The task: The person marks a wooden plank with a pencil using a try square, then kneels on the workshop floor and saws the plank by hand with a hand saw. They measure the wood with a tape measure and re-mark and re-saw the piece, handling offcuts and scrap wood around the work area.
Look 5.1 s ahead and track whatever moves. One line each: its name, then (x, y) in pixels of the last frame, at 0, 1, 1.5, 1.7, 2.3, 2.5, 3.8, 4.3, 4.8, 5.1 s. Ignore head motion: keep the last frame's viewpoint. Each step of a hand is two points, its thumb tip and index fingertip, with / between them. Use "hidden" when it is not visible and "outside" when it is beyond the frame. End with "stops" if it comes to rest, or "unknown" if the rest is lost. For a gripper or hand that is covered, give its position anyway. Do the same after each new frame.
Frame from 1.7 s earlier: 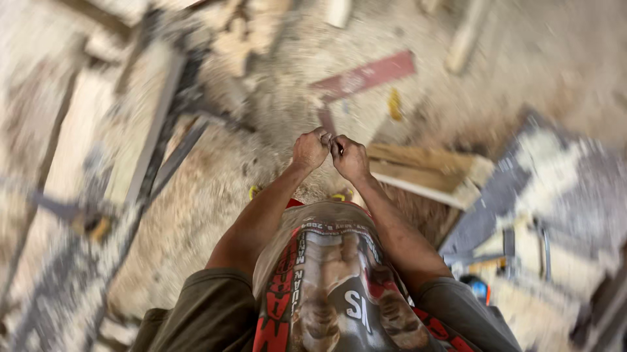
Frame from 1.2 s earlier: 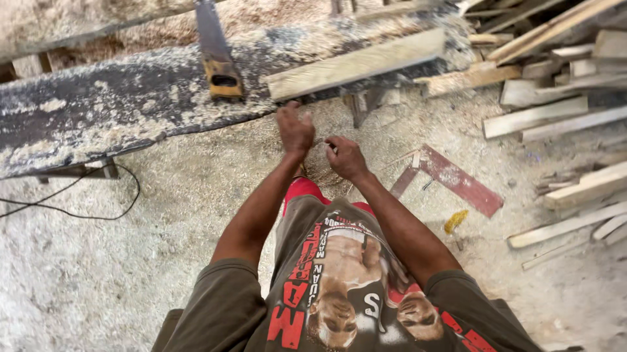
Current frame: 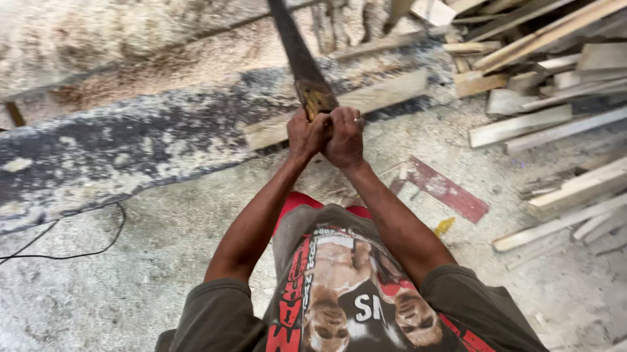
hand saw with wooden handle: (305, 66) (463, 128) (525, 116) (524, 93) (518, 69) (517, 66) (512, 66) (504, 71) stops
pale wooden plank with pencil marks: (343, 108) (351, 111) (386, 92) (393, 93) (399, 94) (399, 94) (415, 88) (415, 88) (411, 92) (408, 93)
left hand: (325, 108)/(316, 112) (394, 107)/(399, 85) (431, 82)/(435, 63) (444, 82)/(449, 64) (447, 102)/(454, 61) (447, 102)/(453, 61) (425, 33)/(415, 55) (464, 50)/(444, 69) (470, 58)/(442, 69) (463, 64)/(435, 70)
right hand: (324, 127)/(331, 113) (464, 189)/(466, 191) (522, 179)/(518, 182) (523, 143)/(522, 152) (517, 116)/(515, 124) (517, 116)/(515, 123) (510, 114)/(515, 101) (502, 119)/(505, 107) (508, 118)/(504, 108) (509, 116)/(506, 105)

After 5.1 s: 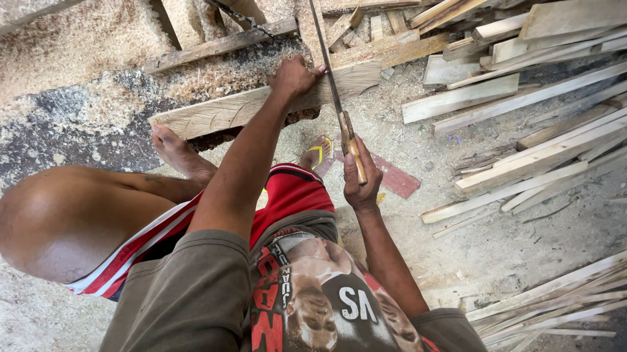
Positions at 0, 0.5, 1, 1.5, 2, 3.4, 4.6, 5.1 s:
hand saw with wooden handle: (339, 102) (336, 100) (338, 109) (339, 112) (341, 121) (347, 144) (344, 135) (335, 95)
left hand: (330, 63)/(307, 64) (329, 69)/(308, 71) (328, 69)/(308, 72) (329, 68)/(309, 72) (328, 72)/(309, 72) (326, 76)/(307, 67) (325, 76)/(308, 65) (323, 87)/(307, 64)
right hand: (349, 155)/(357, 134) (349, 158)/(356, 136) (353, 168)/(359, 146) (355, 175)/(360, 152) (354, 188)/(364, 164) (360, 210)/(369, 181) (352, 196)/(363, 166) (341, 150)/(350, 123)

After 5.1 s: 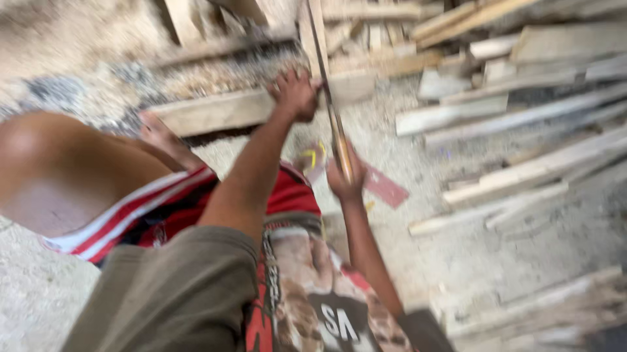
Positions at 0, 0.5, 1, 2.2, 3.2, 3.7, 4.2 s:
hand saw with wooden handle: (330, 103) (323, 67) (320, 64) (322, 76) (321, 89) (325, 114) (330, 144)
right hand: (332, 156)/(343, 130) (324, 122)/(333, 93) (320, 111)/(329, 82) (319, 113)/(331, 83) (323, 133)/(335, 101) (331, 168)/(339, 135) (330, 201)/(346, 168)

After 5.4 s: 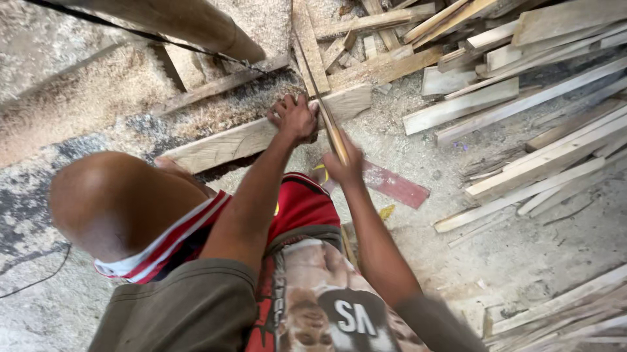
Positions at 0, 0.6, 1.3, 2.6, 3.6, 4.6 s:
hand saw with wooden handle: (319, 100) (312, 84) (318, 103) (348, 193) (323, 117) (310, 84)
left hand: (318, 103)/(305, 95) (324, 115)/(304, 89) (319, 113)/(306, 102) (319, 103)/(305, 95) (321, 110)/(302, 91) (320, 112)/(305, 95)
right hand: (324, 144)/(331, 114) (316, 113)/(316, 93) (316, 141)/(326, 119) (356, 244)/(365, 215) (318, 159)/(329, 133) (300, 107)/(312, 103)

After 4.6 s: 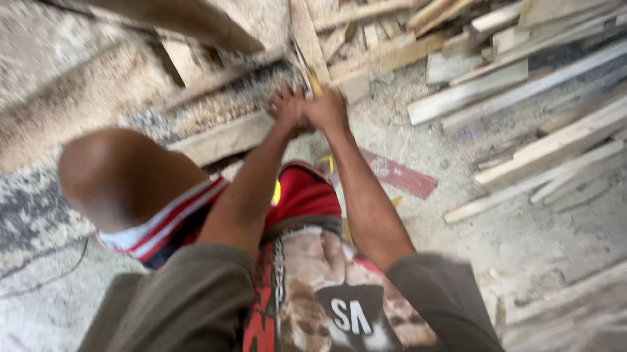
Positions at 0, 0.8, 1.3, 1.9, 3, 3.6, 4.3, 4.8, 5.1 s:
hand saw with wooden handle: (308, 70) (339, 155) (320, 99) (326, 110) (318, 92) (319, 93) (339, 152) (322, 106) (336, 148)
left hand: (320, 101)/(304, 84) (319, 95)/(304, 85) (318, 94)/(304, 87) (317, 96)/(304, 88) (319, 97)/(306, 89) (319, 96)/(306, 88) (321, 97)/(304, 87) (327, 101)/(316, 90) (320, 96)/(305, 87)
right hand: (298, 95)/(310, 90) (343, 197)/(351, 158) (321, 140)/(335, 107) (328, 156)/(336, 126) (316, 124)/(325, 97) (320, 131)/(328, 95) (346, 205)/(355, 172) (321, 145)/(334, 116) (343, 201)/(355, 164)

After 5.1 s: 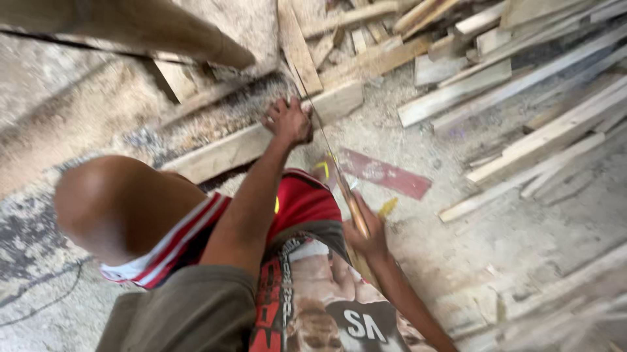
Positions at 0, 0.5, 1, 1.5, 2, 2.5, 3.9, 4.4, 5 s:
hand saw with wooden handle: (332, 156) (347, 193) (342, 179) (322, 129) (312, 104) (310, 103) (328, 141) (313, 110) (315, 114)
left hand: (312, 104)/(297, 96) (312, 106)/(298, 98) (311, 106)/(297, 101) (311, 106)/(299, 101) (312, 114)/(302, 104) (311, 105)/(297, 99) (314, 123)/(302, 103) (311, 106)/(300, 99) (311, 106)/(299, 102)
right hand: (341, 207)/(351, 172) (359, 246)/(370, 212) (353, 230)/(362, 196) (322, 169)/(335, 140) (313, 137)/(319, 110) (316, 145)/(319, 113) (339, 187)/(344, 158) (316, 144)/(322, 121) (312, 145)/(322, 120)

